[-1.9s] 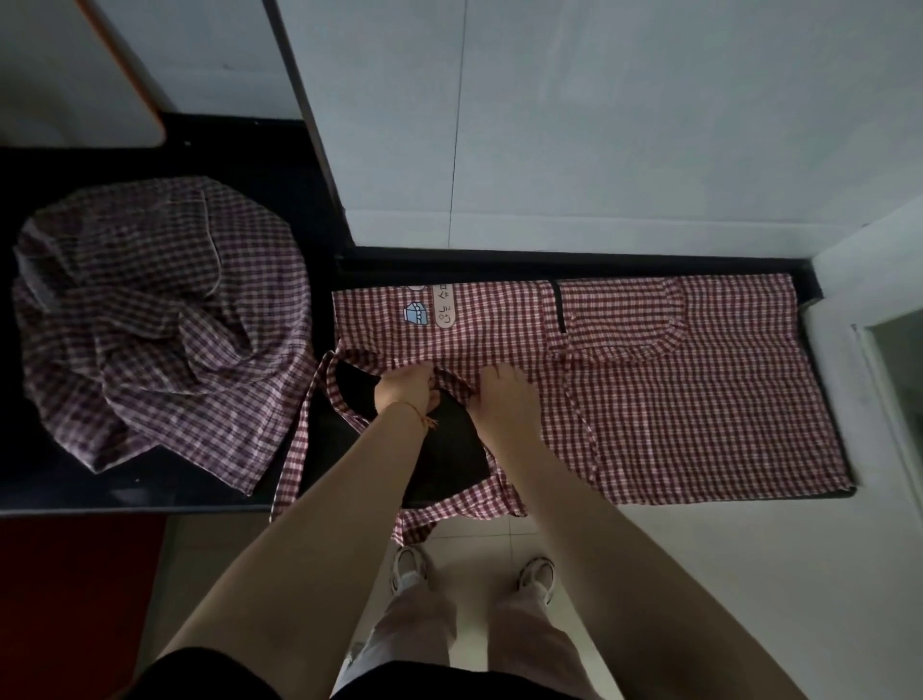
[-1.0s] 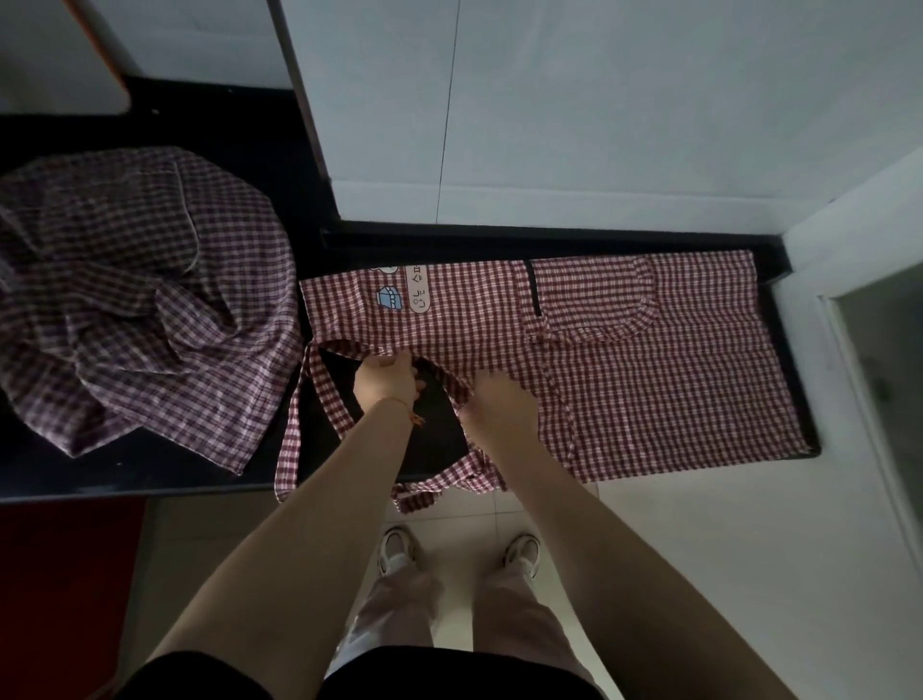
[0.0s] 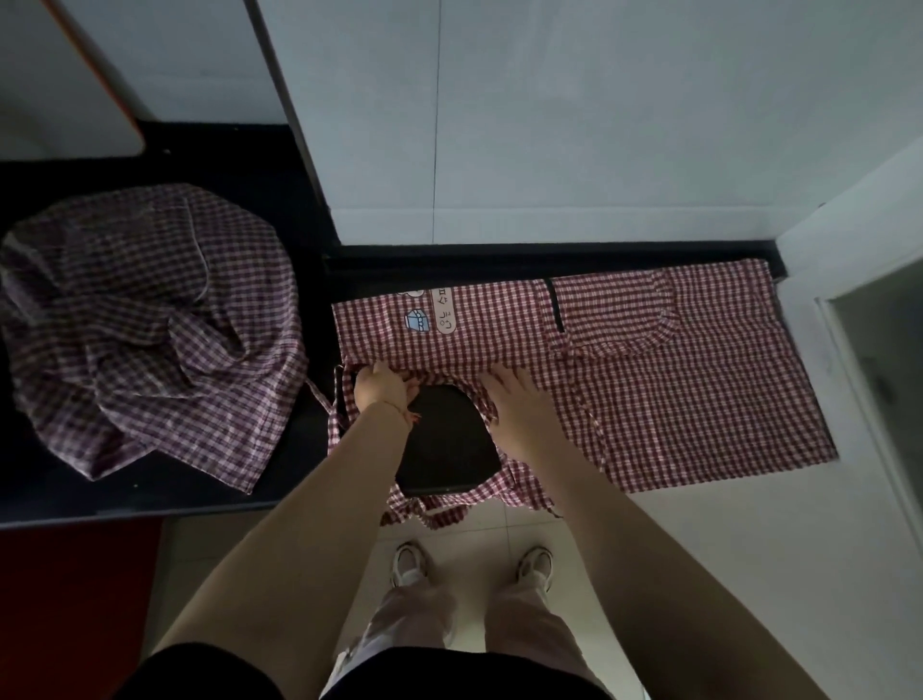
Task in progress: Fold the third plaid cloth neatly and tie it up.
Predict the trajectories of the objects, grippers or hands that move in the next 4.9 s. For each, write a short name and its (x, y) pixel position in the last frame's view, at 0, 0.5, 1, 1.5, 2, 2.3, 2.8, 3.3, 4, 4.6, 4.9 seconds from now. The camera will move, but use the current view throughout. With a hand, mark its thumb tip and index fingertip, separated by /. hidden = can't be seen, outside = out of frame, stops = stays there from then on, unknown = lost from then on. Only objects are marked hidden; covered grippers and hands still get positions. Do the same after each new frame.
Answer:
red and white plaid apron: (577, 382) (563, 377) (582, 378) (589, 381) (574, 382) (576, 383) (585, 372) (611, 391) (563, 374) (577, 380) (555, 366)
left hand: (381, 366)/(387, 364) (484, 397)/(471, 358) (551, 422)/(519, 369) (561, 462)/(519, 371) (512, 496)/(495, 391) (592, 501)/(577, 418) (567, 460)/(572, 432) (515, 441)/(494, 428) (526, 329)/(516, 309) (581, 341)/(578, 318) (612, 320)/(608, 299)
right hand: (487, 421)/(482, 369) (555, 391)/(569, 370) (646, 370)/(642, 369) (646, 465)/(664, 483) (591, 477)/(605, 407) (619, 480)/(620, 410) (682, 440)/(661, 421) (751, 417)/(732, 397) (711, 347)/(709, 341) (730, 345)/(724, 350) (757, 339)/(754, 321)

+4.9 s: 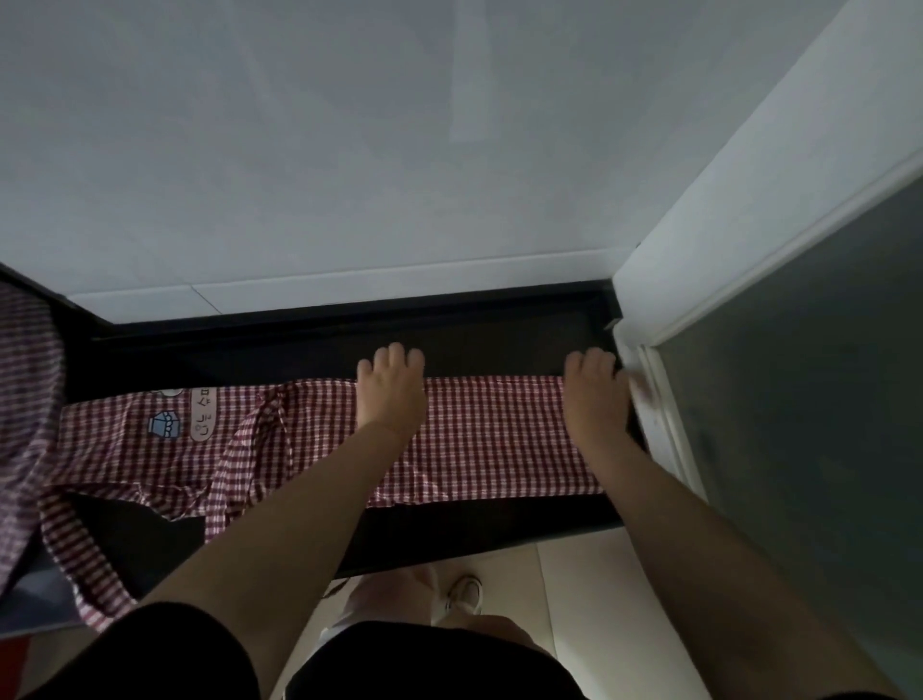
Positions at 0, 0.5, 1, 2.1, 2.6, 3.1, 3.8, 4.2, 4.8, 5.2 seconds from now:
red and white plaid apron: (353, 440) (349, 453) (365, 460) (366, 469) (370, 468) (371, 476) (365, 475) (369, 474) (395, 451) (366, 450)
left hand: (416, 383)/(414, 360) (456, 444)/(433, 401) (466, 458)/(447, 411) (265, 455)/(288, 448) (275, 446)/(303, 438) (305, 444)/(305, 424) (302, 399)/(312, 399) (296, 457)/(279, 428) (182, 434)/(187, 427) (95, 424)/(95, 391)
right hand: (581, 390)/(582, 370) (529, 444)/(547, 405) (562, 434)/(571, 397) (258, 468)/(301, 471) (268, 457)/(289, 467) (314, 449)/(314, 455) (485, 337)/(511, 300) (324, 450)/(331, 455) (355, 454)/(392, 416) (320, 469)/(356, 410)

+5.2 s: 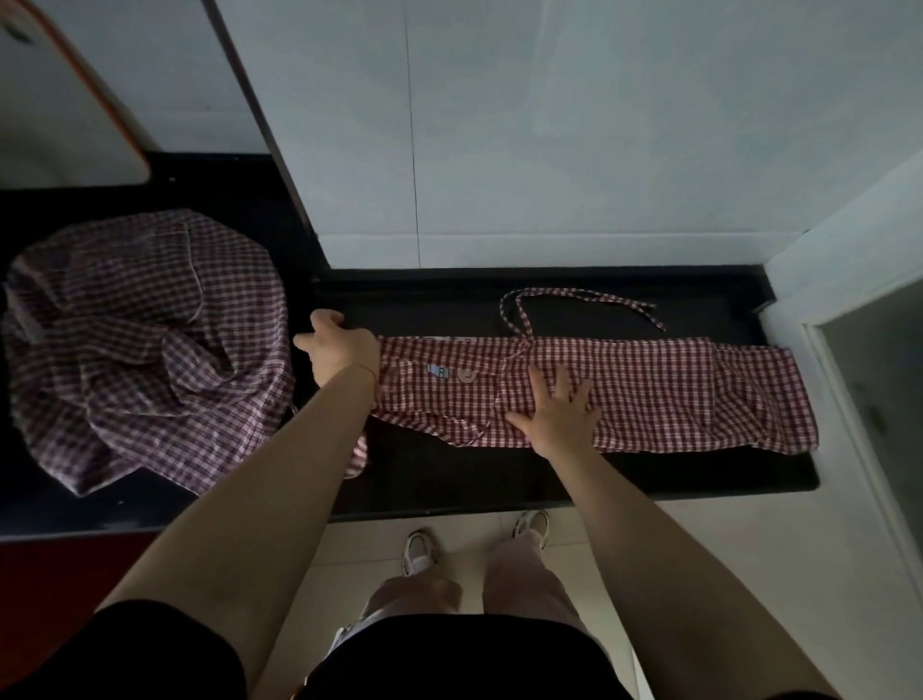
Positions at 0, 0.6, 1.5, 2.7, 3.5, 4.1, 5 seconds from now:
red and white plaid apron: (562, 394) (539, 397) (551, 385) (558, 381) (561, 389) stops
left hand: (345, 347)/(339, 320) (476, 410)/(464, 364) (464, 385)/(445, 363) (301, 327)/(283, 309) (289, 340)/(275, 338) (300, 348)/(280, 354) (396, 312)/(397, 302)
right hand: (505, 413)/(535, 364) (503, 391)/(516, 362) (569, 381)/(595, 348) (457, 372)/(464, 346) (440, 350)/(445, 343) (457, 327)/(455, 323) (375, 274)/(381, 304)

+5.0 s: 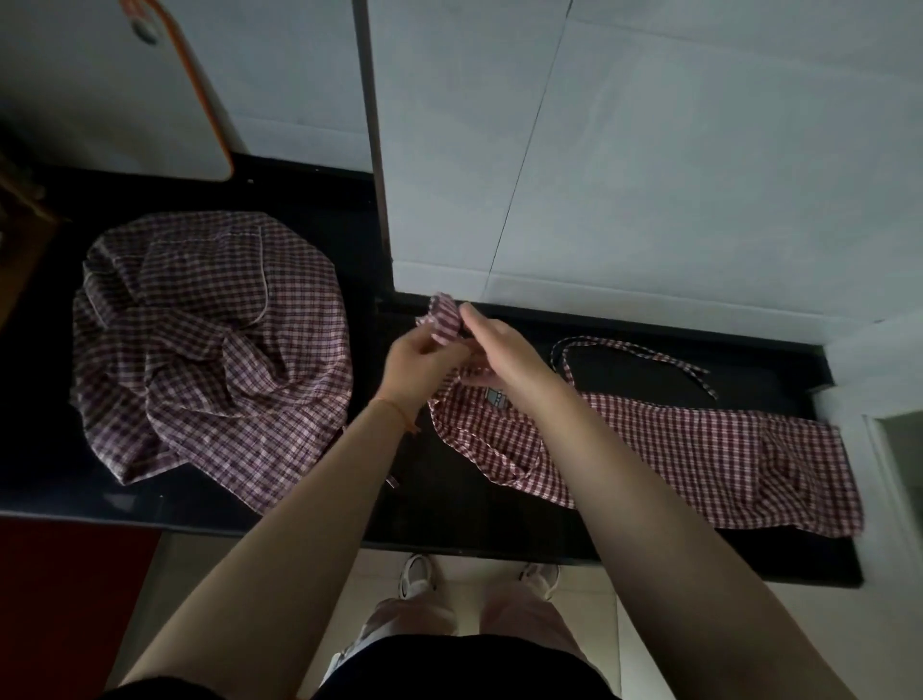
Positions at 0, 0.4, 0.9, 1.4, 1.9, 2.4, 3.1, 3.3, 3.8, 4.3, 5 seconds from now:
red and white plaid apron: (635, 455) (672, 467) (688, 467) (651, 445) (640, 444) (652, 445) (644, 445) (635, 443) (627, 441) (630, 442) (595, 428)
left hand: (467, 351)/(468, 341) (470, 358)/(478, 361) (547, 425)/(524, 435) (475, 402)/(458, 385) (531, 427)/(517, 384) (500, 421)/(491, 386) (566, 424)/(572, 384) (555, 428)/(553, 389) (683, 446)/(683, 405) (696, 473)/(689, 419) (506, 400)/(495, 408)
right hand: (454, 311)/(449, 339) (568, 388)/(566, 389) (706, 456)/(706, 462) (689, 447)/(690, 444) (716, 441)/(712, 434) (596, 428)/(600, 396) (615, 435)/(628, 404) (640, 436)/(654, 408) (775, 469)/(833, 471) (786, 454)/(785, 453) (639, 391)/(642, 381)

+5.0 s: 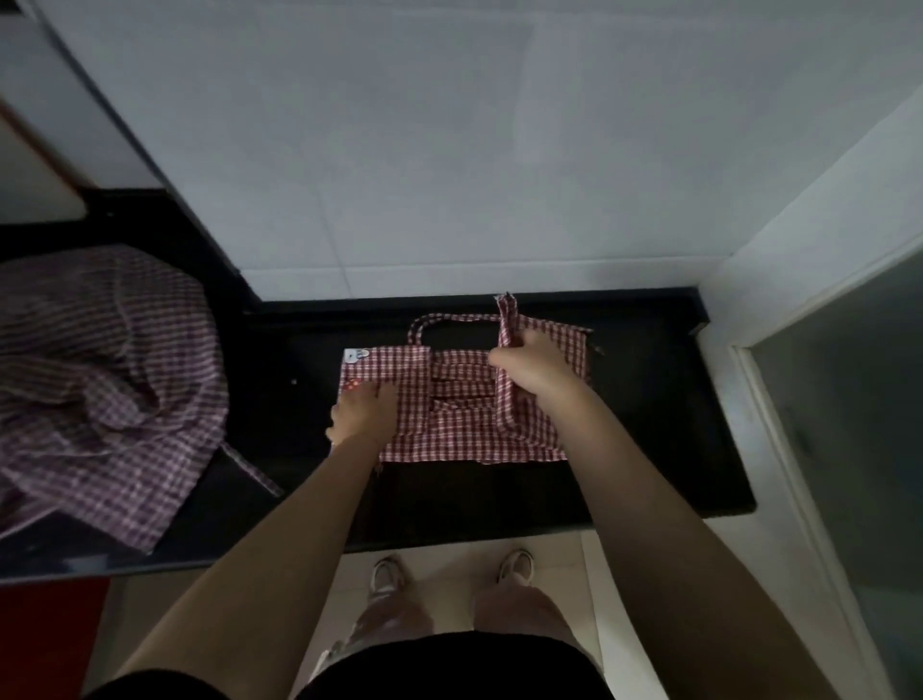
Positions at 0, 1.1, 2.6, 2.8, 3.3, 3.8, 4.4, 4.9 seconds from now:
red and white plaid apron: (469, 401) (427, 401) (430, 403) (445, 404) (419, 410) (404, 413) stops
left hand: (384, 389)/(382, 399) (351, 396)/(352, 393) (440, 437)/(431, 364) (448, 462)/(435, 368) (380, 427)/(362, 397) (349, 422)/(359, 402) (412, 415)/(393, 373) (424, 427)/(407, 379)
right hand: (492, 358)/(497, 348) (436, 372)/(431, 363) (480, 406)/(497, 402) (483, 391)/(491, 383) (444, 392)/(463, 364) (355, 432)/(376, 412) (410, 393)/(409, 361) (426, 401)/(455, 371)

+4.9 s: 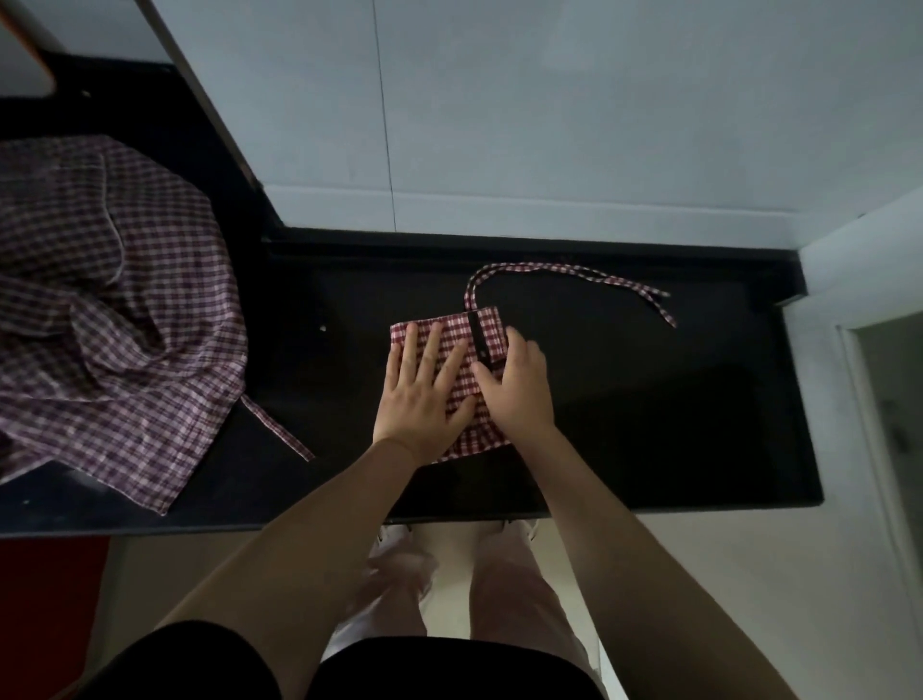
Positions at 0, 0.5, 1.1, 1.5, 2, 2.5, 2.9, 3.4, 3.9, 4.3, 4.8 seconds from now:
red and white plaid apron: (454, 382) (504, 361) (529, 391) (533, 388) (531, 378) (532, 377) (531, 387) (542, 322) (576, 277) (548, 155) (598, 186)
left hand: (473, 395)/(455, 337) (477, 355)/(441, 281) (483, 418)/(503, 392) (494, 398)/(498, 376) (509, 359)/(481, 345) (510, 346)/(486, 327) (508, 346)/(472, 313) (528, 348)/(544, 244) (582, 283)/(529, 277) (575, 173)/(555, 186) (646, 195)/(637, 234)
right hand: (476, 364)/(509, 330) (508, 348)/(507, 340) (540, 445)/(542, 402) (559, 429)/(568, 386) (557, 396)/(572, 400) (553, 396)/(555, 366) (539, 413)/(547, 387) (564, 334)/(566, 314) (636, 241)/(604, 200) (639, 212)/(672, 223) (652, 230)/(645, 241)

